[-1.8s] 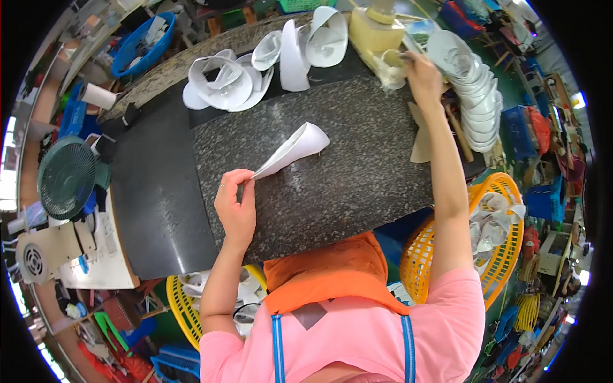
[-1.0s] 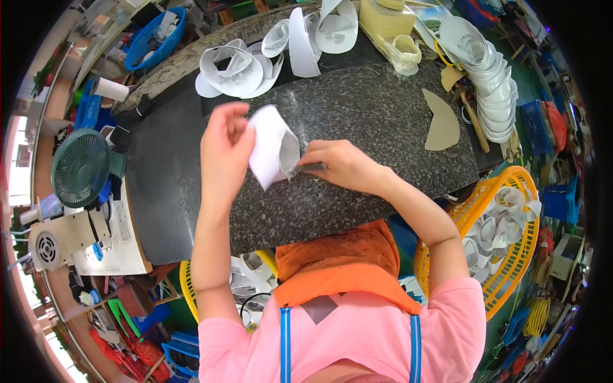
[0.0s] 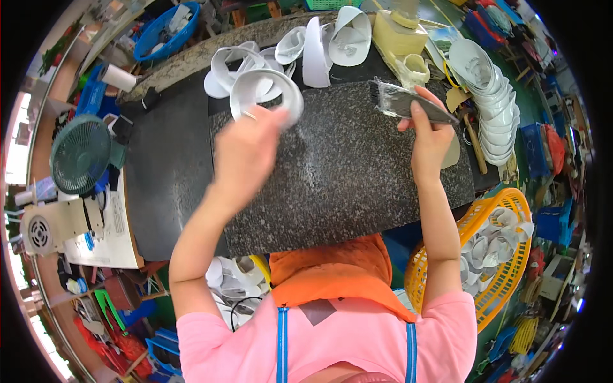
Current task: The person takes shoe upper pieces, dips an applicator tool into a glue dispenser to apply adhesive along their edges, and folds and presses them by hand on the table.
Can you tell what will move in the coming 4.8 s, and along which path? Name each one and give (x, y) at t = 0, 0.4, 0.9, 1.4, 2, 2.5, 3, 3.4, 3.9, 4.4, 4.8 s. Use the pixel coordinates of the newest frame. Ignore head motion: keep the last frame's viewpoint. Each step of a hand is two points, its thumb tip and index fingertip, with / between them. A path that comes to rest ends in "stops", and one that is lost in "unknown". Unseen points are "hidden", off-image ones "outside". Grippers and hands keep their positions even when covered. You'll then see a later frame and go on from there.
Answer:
flat glue brush: (410, 103) (318, 145) (308, 131) (270, 174) (316, 136) (347, 128) (358, 129) (375, 137) (379, 128) (390, 132) (403, 127)
white shoe upper: (266, 98) (289, 145) (262, 150) (240, 163) (185, 329) (234, 333) (260, 321) (256, 327) (230, 340) (257, 327) (253, 320)
left hand: (272, 132)/(277, 112) (298, 193)/(300, 180) (240, 177)/(236, 165) (223, 188)/(218, 174) (187, 336)/(182, 333) (247, 335)/(242, 335) (275, 319)/(276, 319) (260, 325)/(269, 327) (242, 338)/(244, 340) (266, 320)/(266, 322) (236, 332)/(237, 333)
right hand: (411, 105)/(415, 88) (321, 141)/(317, 120) (315, 127)/(309, 117) (287, 178)/(270, 170) (321, 136)/(319, 128) (351, 133)/(353, 126) (362, 137)/(369, 139) (378, 143)/(382, 134) (384, 136)/(388, 133) (393, 140)/(398, 134) (402, 140)/(405, 133)

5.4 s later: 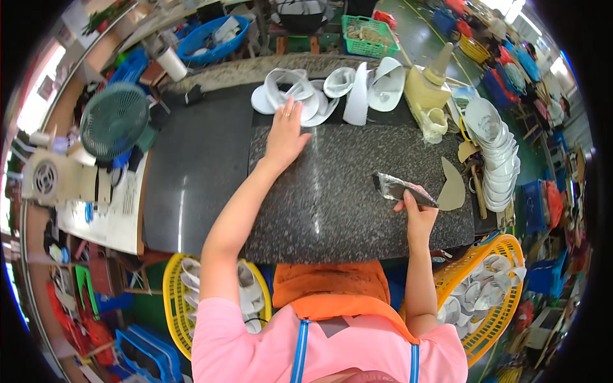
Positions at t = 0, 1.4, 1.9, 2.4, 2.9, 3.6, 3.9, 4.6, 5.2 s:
flat glue brush: (404, 191) hidden (448, 114) (448, 114) (448, 114) (448, 114) (443, 116) (448, 140) (355, 171)
white shoe upper: (386, 85) (372, 80) (323, 154) (329, 164) (321, 168) (328, 166) (324, 167) (357, 171) (352, 166)
left hand: (310, 132)/(297, 106) (272, 151)/(270, 132) (318, 163)/(325, 151) (316, 196)/(322, 188) (303, 188)/(310, 181) (318, 211)/(318, 191) (317, 209)/(324, 186) (332, 190)/(340, 180) (330, 197)/(337, 190)
right hand: (407, 193)/(405, 186) (384, 72)/(386, 69) (348, 145)/(346, 129) (349, 159)/(348, 143) (330, 187)/(323, 181) (350, 209)/(342, 198) (460, 109)/(463, 111) (456, 127)/(455, 131) (363, 178)/(354, 171)

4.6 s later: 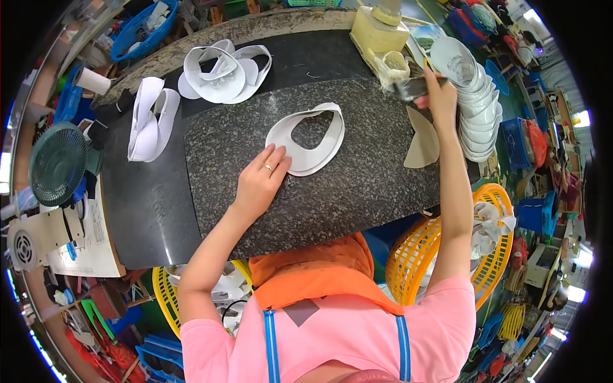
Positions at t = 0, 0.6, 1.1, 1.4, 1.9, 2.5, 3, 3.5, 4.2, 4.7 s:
flat glue brush: (414, 88) (298, 146) (316, 156) (306, 150) (305, 131) (408, 77) (397, 64) (403, 101) (296, 153) (268, 163)
white shoe upper: (306, 140) (299, 135) (300, 137) (301, 137) (298, 139) (274, 125) (258, 133) (253, 149) (233, 168) (232, 146)
left hand: (280, 169)/(287, 155) (280, 176)/(285, 167) (284, 179)/(286, 170) (282, 179)/(288, 169) (280, 179)/(284, 173) (242, 162)/(239, 154) (224, 178)/(219, 172) (226, 182)/(220, 175) (211, 187)/(200, 173) (212, 114)/(215, 101)
right hand: (422, 72)/(421, 76) (312, 149)/(300, 143) (331, 157)/(318, 151) (314, 152)/(308, 145) (305, 135)/(302, 125) (396, 75)/(397, 69) (393, 67)/(393, 61) (413, 92)/(408, 88) (305, 159)/(294, 149) (271, 170)/(265, 161)

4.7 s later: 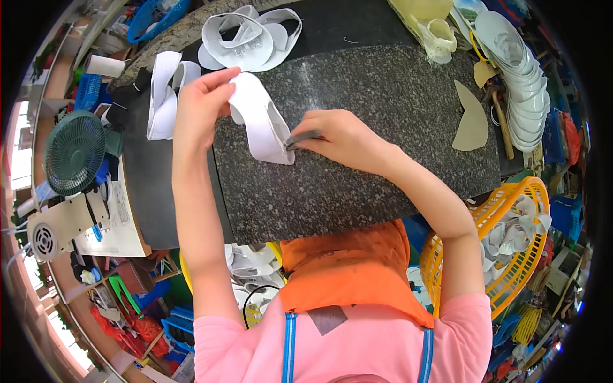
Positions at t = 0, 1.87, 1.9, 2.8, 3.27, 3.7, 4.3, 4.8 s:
flat glue brush: (303, 138) (331, 109) (323, 107) (447, 31) (314, 123) (309, 152) (379, 130) (386, 141)
white shoe upper: (261, 119) (295, 112) (294, 112) (285, 125) (285, 144) (280, 139) (164, 312) (212, 243)
left hand: (235, 84)/(239, 70) (306, 172)/(310, 160) (307, 172)/(311, 160) (245, 153)/(242, 136) (264, 172)/(257, 152) (251, 169)/(246, 148) (175, 323)/(169, 318) (227, 258)/(221, 255)
right hand: (306, 145)/(299, 135) (332, 105)/(337, 94) (327, 102)/(332, 89) (450, 29)/(453, 20) (319, 113)/(314, 99) (317, 150)/(303, 142) (388, 123)/(384, 105) (399, 140)/(399, 118)

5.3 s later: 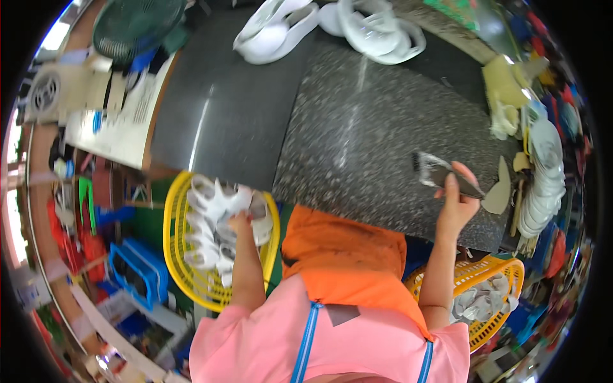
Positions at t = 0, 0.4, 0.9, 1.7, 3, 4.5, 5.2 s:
flat glue brush: (445, 175) (452, 175) (440, 159) (465, 172) (480, 176) (416, 84) (415, 109)
white shoe upper: (370, 27) (370, 27) (341, 18) (378, 89) (355, 54) (405, 96) (410, 100)
left hand: (242, 209)/(235, 211) (150, 183)/(145, 180) (325, 25)/(339, 15) (344, 111)/(353, 105) (309, 60)/(315, 49) (377, 124)/(384, 119) (375, 121)/(377, 121)
right hand: (450, 176)/(456, 164) (453, 177)/(459, 167) (440, 161)/(445, 152) (468, 174)/(472, 166) (483, 177)/(489, 170) (418, 79)/(420, 74) (414, 108)/(419, 105)

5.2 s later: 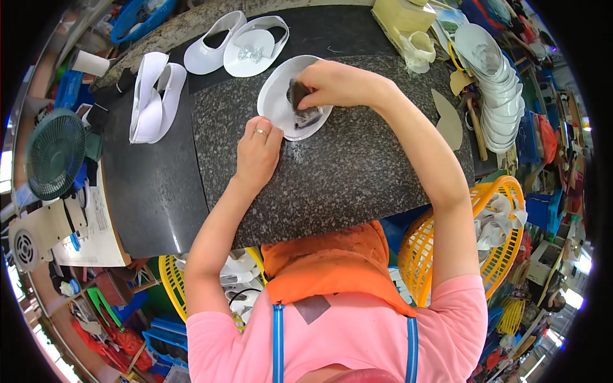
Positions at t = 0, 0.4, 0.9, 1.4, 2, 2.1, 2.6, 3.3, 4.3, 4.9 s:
flat glue brush: (303, 103) (309, 92) (382, 78) (486, 167) (492, 170) (510, 186) (512, 272) (418, 121) (417, 36) (416, 30)
white shoe upper: (294, 98) (292, 92) (301, 96) (270, 78) (286, 61) (273, 70) (240, 81) (223, 89) (198, 87) (214, 85)
left hand: (277, 134)/(276, 134) (272, 131)/(274, 130) (275, 132)/(275, 132) (243, 122)/(243, 122) (235, 120)/(233, 123) (230, 120)/(227, 123) (215, 120)/(210, 128) (200, 125)/(198, 127) (190, 128)/(183, 129) (199, 122)/(192, 124)
right hand: (300, 104)/(306, 96) (306, 100)/(301, 92) (336, 80)/(335, 71) (407, 140)/(428, 129) (415, 155)/(431, 142) (466, 181)/(478, 174) (506, 286)/(512, 291) (354, 143)/(349, 126) (401, 43)/(427, 25) (270, 190)/(277, 136)

